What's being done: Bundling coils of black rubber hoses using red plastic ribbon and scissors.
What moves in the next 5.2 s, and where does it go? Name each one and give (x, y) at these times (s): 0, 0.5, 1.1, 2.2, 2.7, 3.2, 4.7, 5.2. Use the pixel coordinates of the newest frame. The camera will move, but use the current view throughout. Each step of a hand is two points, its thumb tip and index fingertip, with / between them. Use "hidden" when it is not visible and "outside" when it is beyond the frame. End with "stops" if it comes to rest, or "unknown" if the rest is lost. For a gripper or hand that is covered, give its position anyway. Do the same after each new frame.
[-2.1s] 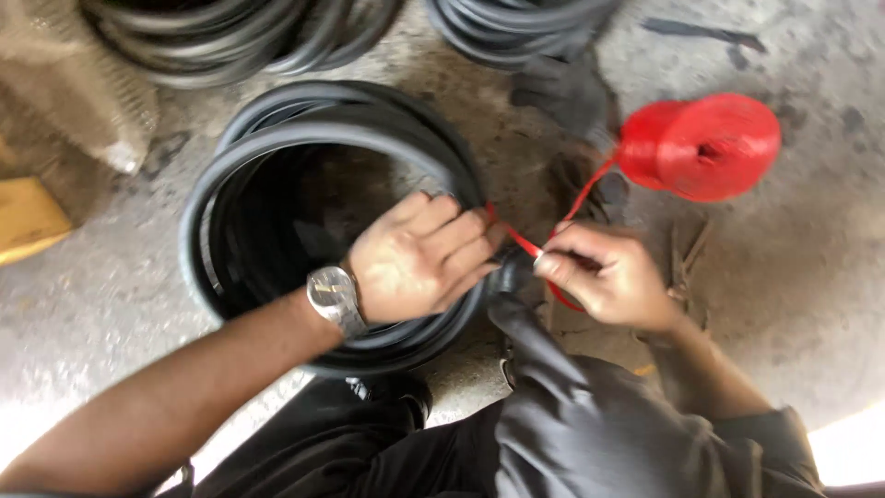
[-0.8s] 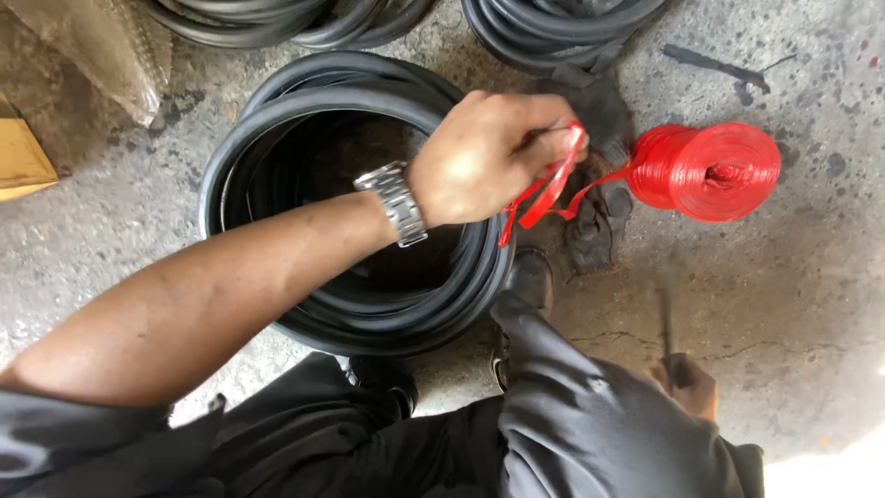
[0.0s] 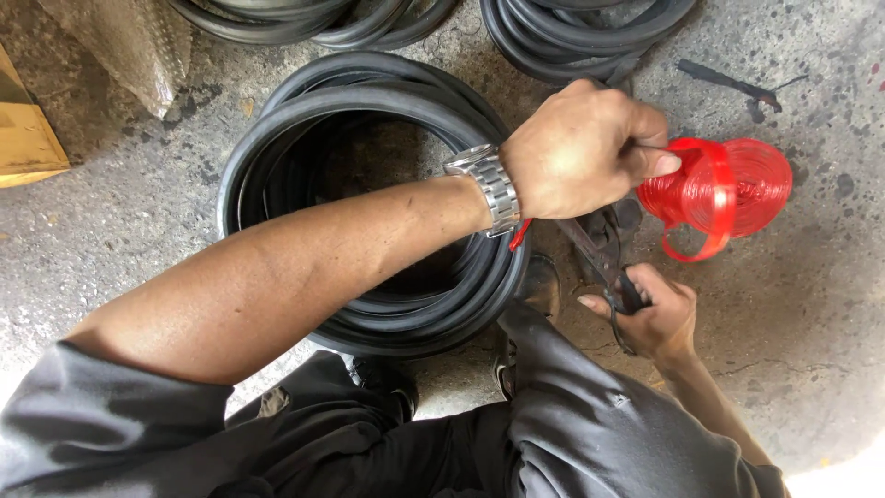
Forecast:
metal scissors: (611, 274) (592, 266) (621, 250) stops
red plastic ribbon strand: (716, 208) (765, 238) (558, 209) (560, 259) (572, 230) (569, 231) (382, 281) (158, 199)
left hand: (675, 162)/(651, 166) (693, 174)/(650, 180) (528, 223)/(528, 204) (504, 267)/(504, 232) (503, 254)/(499, 231) (476, 250)/(503, 228) (78, 252)/(119, 267) (22, 182)/(71, 182)
right hand: (582, 303)/(622, 290) (562, 287)/(600, 270) (549, 244)/(548, 225) (521, 213)/(526, 224) (626, 185)/(615, 188) (533, 210)/(534, 210) (763, 273)/(781, 218) unknown

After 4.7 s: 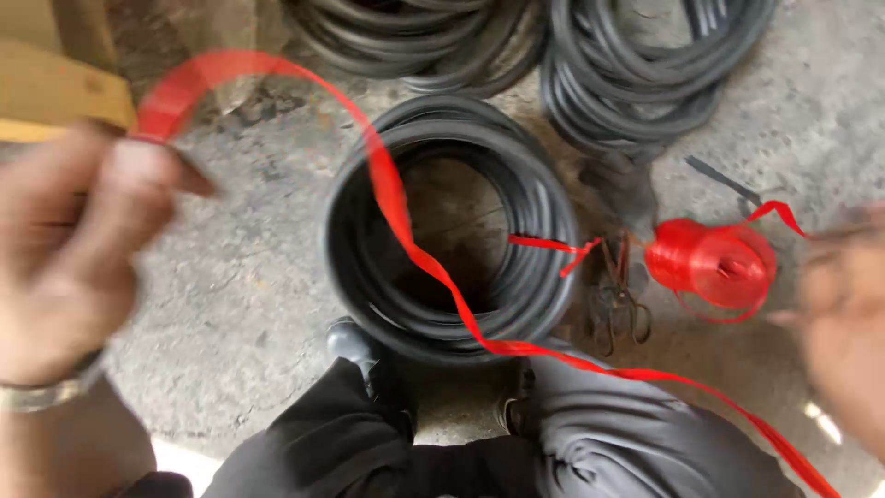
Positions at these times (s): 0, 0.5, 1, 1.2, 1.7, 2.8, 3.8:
red plastic ribbon strand: (449, 290) (337, 178) (317, 223) (397, 292) (535, 248) (503, 302) (335, 289)
left hand: (241, 206)/(252, 226) (185, 126)/(212, 135) (404, 253)/(418, 234) (323, 239)/(350, 245) (343, 257)/(353, 259) (348, 284)/(351, 283) (315, 309)/(311, 291)

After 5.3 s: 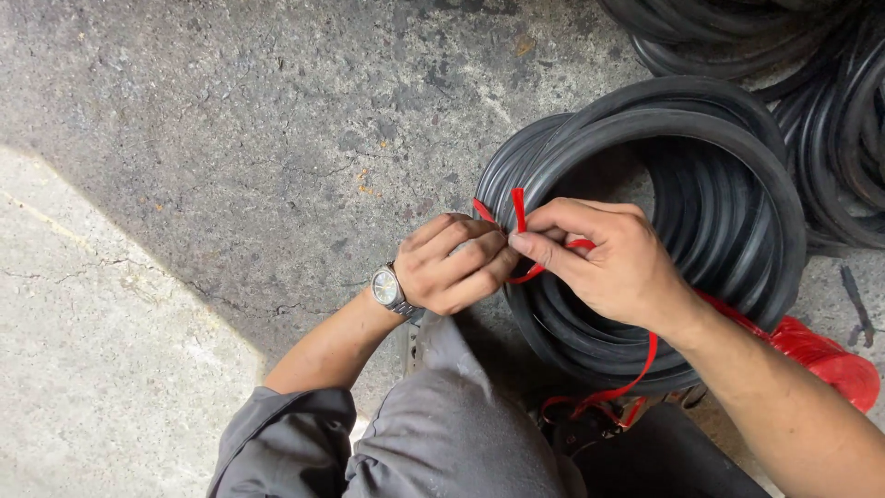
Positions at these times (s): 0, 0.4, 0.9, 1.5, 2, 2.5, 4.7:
red plastic ribbon strand: (526, 256) (525, 242) (538, 262) (542, 280) (486, 246) (498, 242) (551, 287)
left hand: (502, 259)/(508, 248) (526, 243)/(526, 216) (492, 233)/(496, 233) (492, 233)/(495, 230) (492, 153)/(495, 162) (462, 197)/(479, 192) unknown
right hand: (520, 244)/(520, 231) (527, 234)/(529, 227) (571, 277)/(602, 282) (616, 342)/(633, 360) (450, 332)/(479, 338) (510, 256)/(538, 293) (574, 267)/(566, 256)

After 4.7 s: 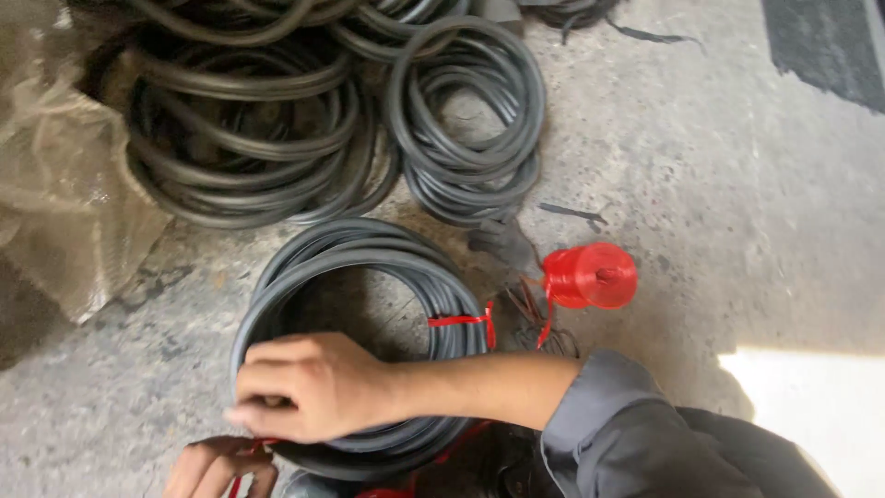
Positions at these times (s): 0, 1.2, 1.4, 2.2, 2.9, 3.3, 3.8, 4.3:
metal scissors: (535, 321) (535, 321) (535, 321) (535, 321) (610, 345) (502, 369) (257, 425) (550, 315)
red plastic ribbon strand: (256, 450) (314, 464) (333, 419) outside outside (278, 473) outside outside
right hand: (247, 429)/(257, 419) (303, 455)/(300, 446) (337, 427)/(333, 423) (565, 386)/(577, 365) (620, 378)/(628, 357) (571, 304)/(566, 270) (323, 418)/(271, 367) (564, 353)/(581, 334)

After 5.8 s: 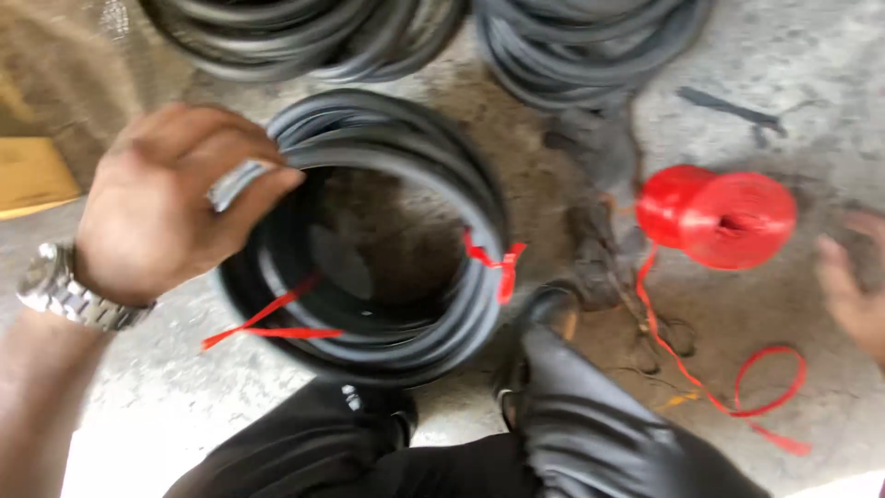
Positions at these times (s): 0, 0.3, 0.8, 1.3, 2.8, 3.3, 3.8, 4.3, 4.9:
tall stack of black rubber hose coils: (364, 238) (364, 238) (383, 210) (161, 354) (81, 317) stops
pair of black rubber hose rings: hidden hidden outside outside outside outside (396, 219) (405, 214) (413, 203)
left hand: (289, 192)/(266, 179) (212, 263)/(243, 261) (316, 234)/(313, 217) (142, 402)/(127, 387) (308, 287)/(318, 286) (361, 245)/(369, 242) (322, 239)/(292, 197) (293, 238)/(275, 228) (316, 216)/(295, 211)

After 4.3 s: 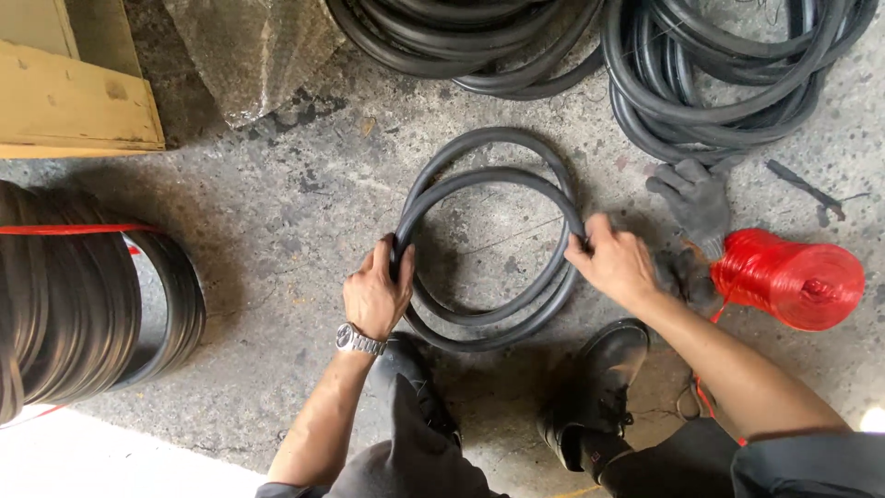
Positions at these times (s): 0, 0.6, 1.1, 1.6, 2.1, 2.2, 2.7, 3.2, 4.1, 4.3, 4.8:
pair of black rubber hose rings: (488, 239) (490, 230) (449, 243) (446, 247) (446, 246) (444, 246) (456, 259) stops
small bunch of black rubber hose rings: (726, 28) (726, 28) (726, 28) outside outside outside outside (586, 191) (475, 279) (474, 277) (460, 271)
left hand: (408, 247)/(388, 235) (416, 228)/(393, 220) (387, 229)/(362, 222) (393, 209)/(372, 191) (391, 218)/(377, 202) (390, 220)/(376, 204) (444, 221)/(431, 207) (427, 270)/(397, 206) (361, 292)/(348, 286) (385, 306)/(359, 294) (370, 297)/(343, 287)
right hand: (570, 237)/(595, 233) (560, 211)/(586, 208) (544, 202)/(569, 195) (844, 5)/(866, 19) (800, 27)/(832, 15) (820, 14)/(830, 14) outside (723, 209)/(754, 183) (552, 225)/(581, 230) (554, 229)/(567, 247) (528, 228)/(563, 210)

